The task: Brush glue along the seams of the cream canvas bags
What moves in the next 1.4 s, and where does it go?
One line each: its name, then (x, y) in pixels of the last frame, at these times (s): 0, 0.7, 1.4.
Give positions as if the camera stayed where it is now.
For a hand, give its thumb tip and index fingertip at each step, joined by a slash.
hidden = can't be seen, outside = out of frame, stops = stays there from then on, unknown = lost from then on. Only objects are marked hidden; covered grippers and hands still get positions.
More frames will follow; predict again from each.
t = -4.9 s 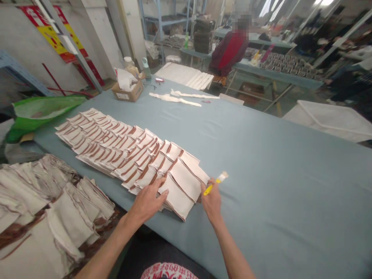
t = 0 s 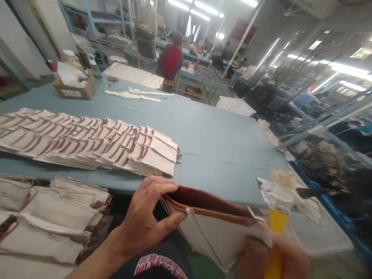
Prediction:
yellow-handled glue brush: (278, 223) (249, 239) (236, 252)
cream canvas bag with brown trim: (214, 226) (183, 247) (200, 247)
left hand: (183, 205)/(179, 193) (157, 186)/(167, 228) (185, 253)/(191, 233)
right hand: (235, 239)/(238, 237) (236, 217)/(234, 224) (217, 245)/(215, 250)

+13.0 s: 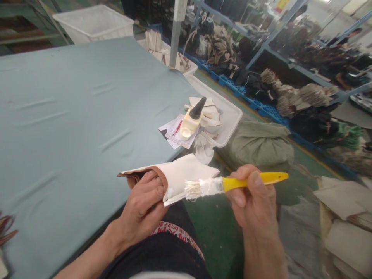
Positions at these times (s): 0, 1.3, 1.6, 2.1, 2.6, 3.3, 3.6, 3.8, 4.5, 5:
yellow-handled glue brush: (232, 184) (202, 170) (198, 177) (204, 162) (262, 187) (259, 192) (245, 186) (248, 202) (249, 197) (280, 189)
cream canvas bag with brown trim: (173, 177) (191, 198) (192, 200) (187, 195) (186, 197) (190, 211) (188, 205) (187, 201) (189, 199) (208, 220)
left hand: (167, 192)/(182, 200) (178, 199)/(179, 215) (181, 203)/(178, 218) (172, 195)/(172, 214) (177, 186)/(164, 191) (184, 189)/(169, 191) (188, 186)/(175, 184) (184, 180)/(177, 180) (190, 180)/(170, 177) (199, 204)/(183, 184)
right hand: (252, 170)/(234, 181) (216, 143)/(204, 166) (213, 147)/(203, 169) (223, 138)/(210, 156) (311, 183)/(264, 186) (287, 219)/(247, 199) (259, 207)/(233, 189) (244, 221)/(227, 198) (249, 220)/(232, 200) (262, 197)/(256, 184)

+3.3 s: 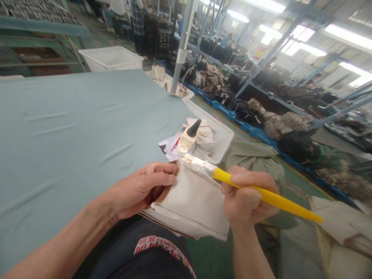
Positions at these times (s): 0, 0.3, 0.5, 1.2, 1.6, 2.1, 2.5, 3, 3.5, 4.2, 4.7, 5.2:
yellow-handled glue brush: (232, 180) (226, 179) (227, 187) (229, 187) (249, 182) (252, 183) (243, 173) (250, 217) (226, 211) (222, 203) (208, 201) (235, 191)
cream canvas bag with brown trim: (189, 201) (188, 196) (187, 194) (188, 194) (202, 206) (201, 211) (205, 212) (186, 210) (174, 201) (171, 192) (174, 190) (179, 194)
left hand: (185, 183)/(173, 188) (188, 180)/(178, 182) (186, 177)/(179, 179) (189, 178)/(174, 178) (196, 194)/(184, 184) (184, 196)/(184, 188) (189, 218)/(183, 229) (180, 211)/(174, 228) (172, 199)/(164, 218) (162, 202)/(158, 218) (167, 200)/(162, 215) (176, 188)/(168, 203)
right hand: (245, 191)/(227, 187) (232, 189)/(219, 183) (224, 199)/(215, 187) (228, 201)/(219, 191) (238, 188)/(234, 179) (257, 184)/(241, 177) (249, 167)/(234, 166) (272, 223)/(250, 226) (237, 217)/(219, 217) (233, 203)/(219, 208) (225, 195)/(212, 202) (252, 190)/(236, 195)

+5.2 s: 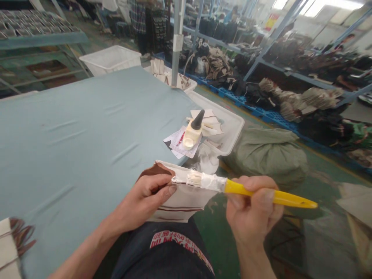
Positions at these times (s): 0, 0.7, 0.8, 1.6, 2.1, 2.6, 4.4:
yellow-handled glue brush: (239, 189) (248, 208) (248, 219) (216, 172) (242, 159) (261, 208) (227, 214)
cream canvas bag with brown trim: (180, 192) (186, 214) (185, 216) (180, 213) (197, 195) (188, 222) (181, 197)
left hand: (177, 187)/(170, 202) (190, 187)/(182, 191) (192, 188)/(184, 186) (193, 191)/(190, 188) (184, 205)/(187, 210) (179, 202)/(179, 212) (177, 195)/(187, 197)
right hand: (260, 188)/(241, 193) (244, 222)/(230, 208) (239, 232)/(225, 215) (216, 170)/(208, 163) (239, 155)/(229, 153) (288, 218)/(260, 213) (246, 215)/(226, 221)

